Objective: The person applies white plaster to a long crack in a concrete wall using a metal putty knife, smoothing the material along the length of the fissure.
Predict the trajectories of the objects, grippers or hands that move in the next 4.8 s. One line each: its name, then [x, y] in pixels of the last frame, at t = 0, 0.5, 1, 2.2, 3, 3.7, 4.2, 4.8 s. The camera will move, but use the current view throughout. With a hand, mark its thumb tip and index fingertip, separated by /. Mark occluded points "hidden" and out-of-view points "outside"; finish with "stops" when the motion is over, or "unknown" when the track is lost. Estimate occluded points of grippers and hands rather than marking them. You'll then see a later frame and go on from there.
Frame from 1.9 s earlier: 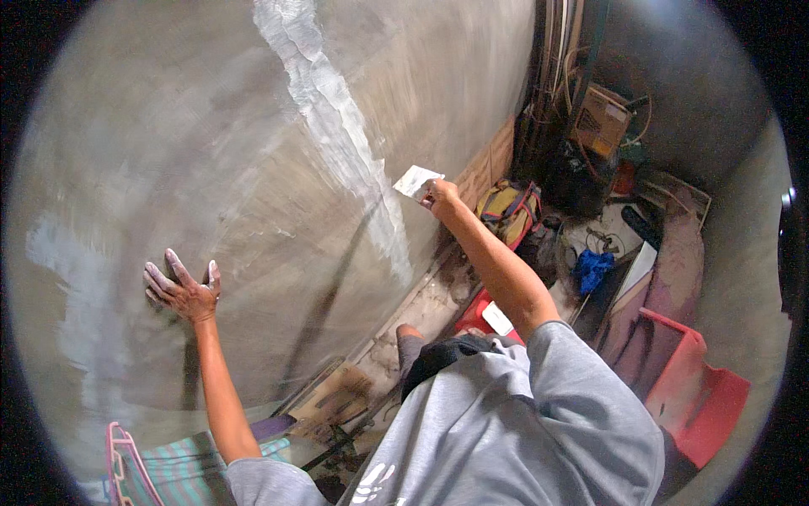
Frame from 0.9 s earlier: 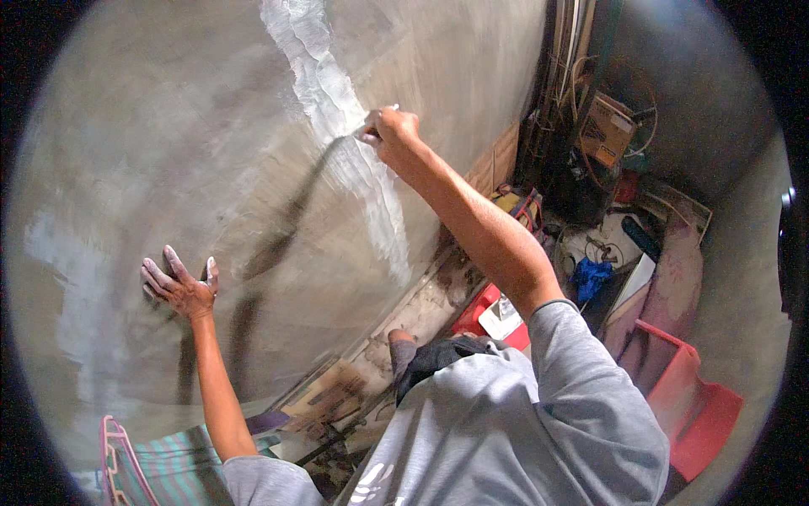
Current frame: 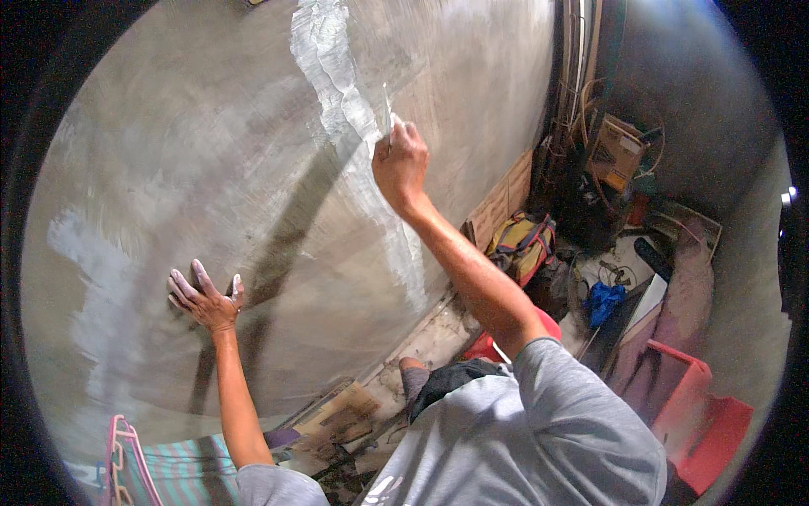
wide metal putty knife with orange grip: [389, 114] [366, 203] [394, 137] [351, 199] [398, 142] [331, 49] [339, 28] [339, 40]
right hand: [388, 136]/[391, 122] [365, 207]/[367, 197] [390, 137]/[390, 145] [344, 220]/[349, 207] [393, 142]/[393, 149] [341, 27]/[346, 37] [327, 50]/[334, 38] [354, 52]/[359, 38]

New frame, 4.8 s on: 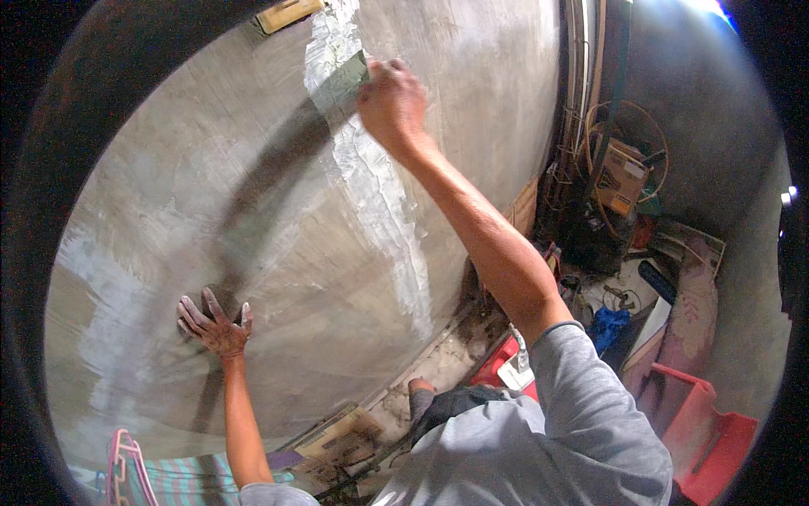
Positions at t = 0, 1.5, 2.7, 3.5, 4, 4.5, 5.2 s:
wide metal putty knife with orange grip: [350, 76] [345, 40] [361, 43] [362, 5] outside [350, 10] [331, 116]
right hand: [365, 89]/[369, 74] [340, 76]/[335, 59] [366, 71]/[355, 56] [381, 29]/[374, 22] [380, 11]/[368, 1] [370, 39]/[355, 30] [341, 144]/[336, 124]

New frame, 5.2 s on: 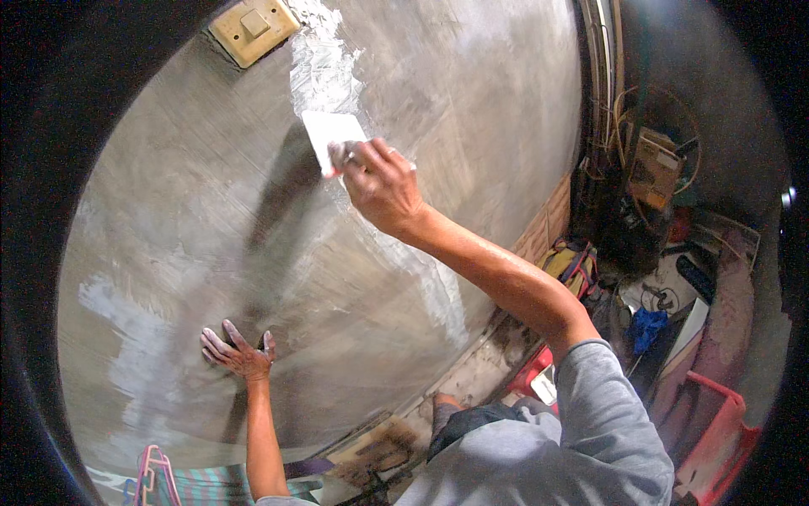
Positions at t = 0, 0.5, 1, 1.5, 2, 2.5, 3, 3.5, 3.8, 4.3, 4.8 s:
wide metal putty knife with orange grip: [334, 139] [288, 111] [281, 87] [337, 81] [369, 154] [338, 135] [351, 137] [334, 106] [375, 116] [336, 80] [362, 95]
right hand: [347, 168]/[339, 148] [293, 142]/[293, 124] [306, 102]/[299, 93] [357, 86]/[338, 74] [384, 183]/[371, 176] [334, 180]/[328, 157] [351, 171]/[348, 150] [328, 144]/[328, 133] [372, 137]/[367, 121] [334, 94]/[340, 89] [358, 114]/[357, 98]

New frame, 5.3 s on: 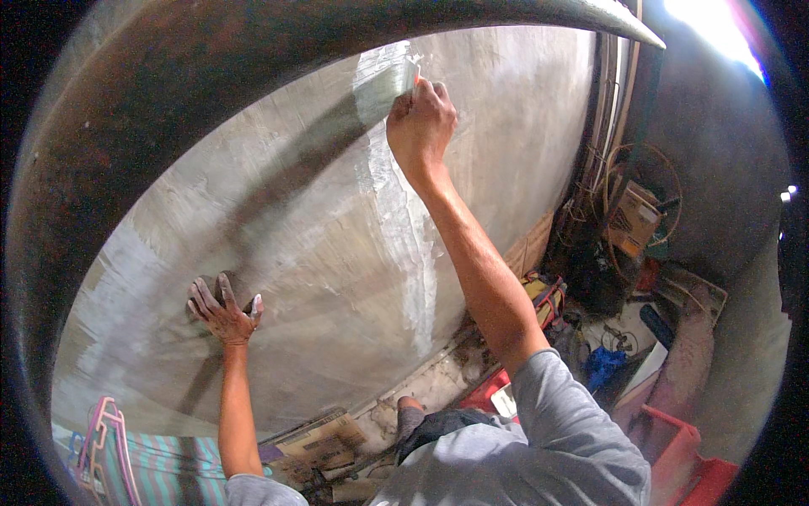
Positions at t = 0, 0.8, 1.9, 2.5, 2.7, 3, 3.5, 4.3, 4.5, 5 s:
wide metal putty knife with orange grip: [407, 78] [394, 102] [376, 97] [421, 191] [425, 71] [392, 148] [405, 109] [402, 96] [346, 108] [387, 102]
right hand: [399, 99]/[404, 80] [410, 134]/[399, 123] [385, 134]/[377, 125] [437, 214]/[425, 204] [439, 102]/[428, 90] [412, 163]/[401, 152] [423, 132]/[410, 119] [395, 117]/[395, 101] [330, 139]/[328, 125] [397, 138]/[386, 126]

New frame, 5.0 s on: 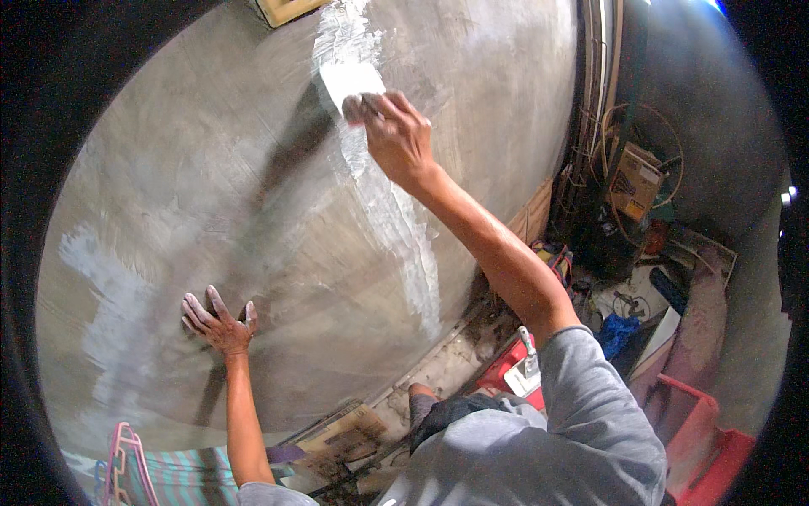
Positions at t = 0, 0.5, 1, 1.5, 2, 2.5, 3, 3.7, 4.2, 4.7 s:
wide metal putty knife with orange grip: [351, 86] [367, 98] [364, 71] [407, 45] [371, 60] [370, 23] [374, 22] [345, 94] [380, 48] [407, 222]
right hand: [368, 122]/[353, 111] [395, 110]/[379, 97] [378, 104]/[368, 93] [400, 76]/[399, 61] [360, 85]/[363, 66] [367, 51]/[360, 36] [397, 48]/[376, 40] [370, 132]/[357, 122] [402, 76]/[386, 66] [420, 248]/[407, 234]

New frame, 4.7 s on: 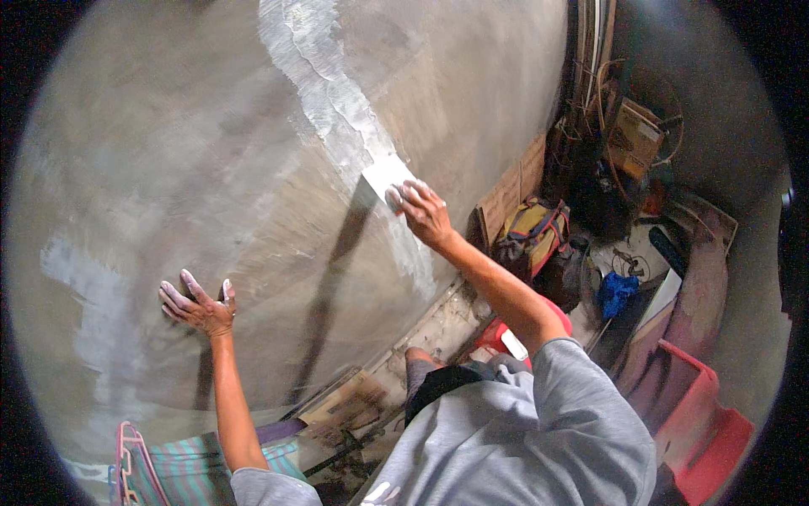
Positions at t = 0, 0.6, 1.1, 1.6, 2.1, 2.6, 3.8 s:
wide metal putty knife with orange grip: [389, 180] [456, 256] [438, 210] [426, 160] [404, 246] [401, 159] [485, 327]
right hand: [405, 207]/[390, 193] [456, 259]/[458, 257] [437, 211]/[440, 214] [436, 173]/[435, 180] [405, 246]/[406, 248] [410, 172]/[410, 175] [487, 342]/[492, 348]

